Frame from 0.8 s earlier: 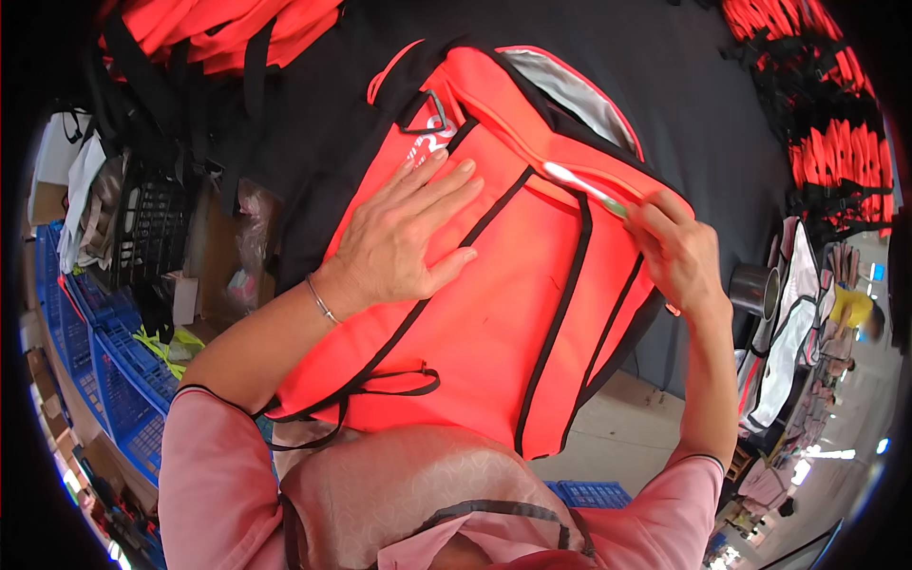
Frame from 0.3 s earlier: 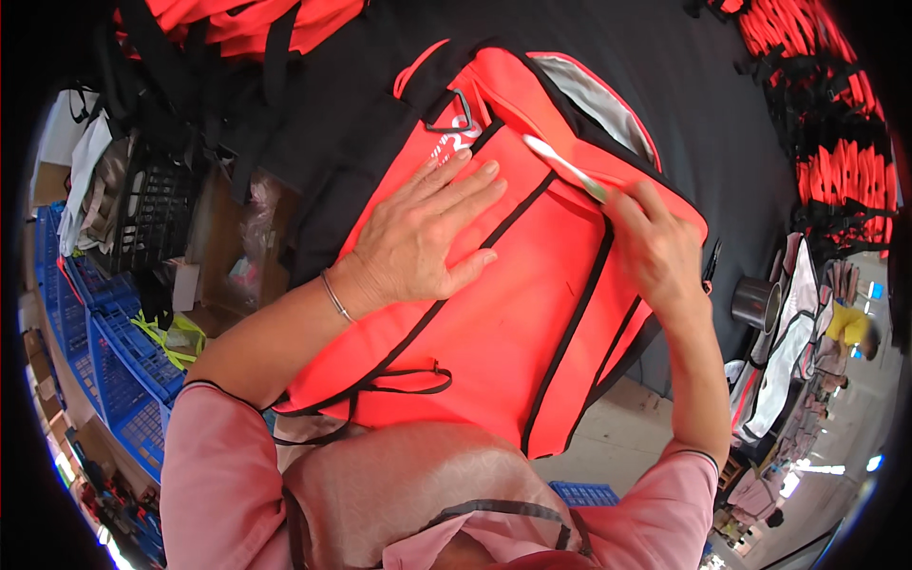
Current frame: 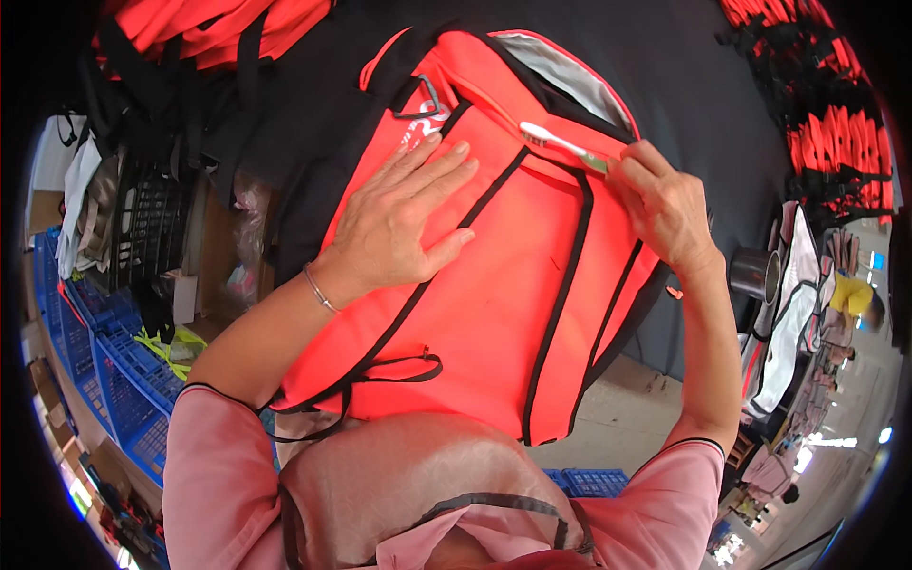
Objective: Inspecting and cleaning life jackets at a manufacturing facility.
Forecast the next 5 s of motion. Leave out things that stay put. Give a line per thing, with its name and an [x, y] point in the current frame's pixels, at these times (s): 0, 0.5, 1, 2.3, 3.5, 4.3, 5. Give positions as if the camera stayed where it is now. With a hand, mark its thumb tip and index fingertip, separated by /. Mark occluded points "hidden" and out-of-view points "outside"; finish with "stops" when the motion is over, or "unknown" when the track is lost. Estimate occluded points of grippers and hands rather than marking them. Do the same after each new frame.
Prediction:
orange backpack-style bag with black trim: [484, 256] [484, 256] [484, 256] [559, 225] [596, 130] [486, 145] [804, 67]
white and green toothbrush: [573, 150] [613, 177] [724, 257] hidden hidden [717, 316] hidden
left hand: [458, 232]/[471, 164] [442, 218]/[459, 165] [423, 202]/[454, 158] [120, 185]/[118, 106] outside [302, 245]/[321, 195] unknown
right hand: [625, 184]/[622, 176] [661, 204]/[661, 202] [726, 298]/[722, 292] [819, 346]/[831, 325] [834, 241]/[818, 214] [592, 232]/[626, 221] [823, 237]/[820, 229]

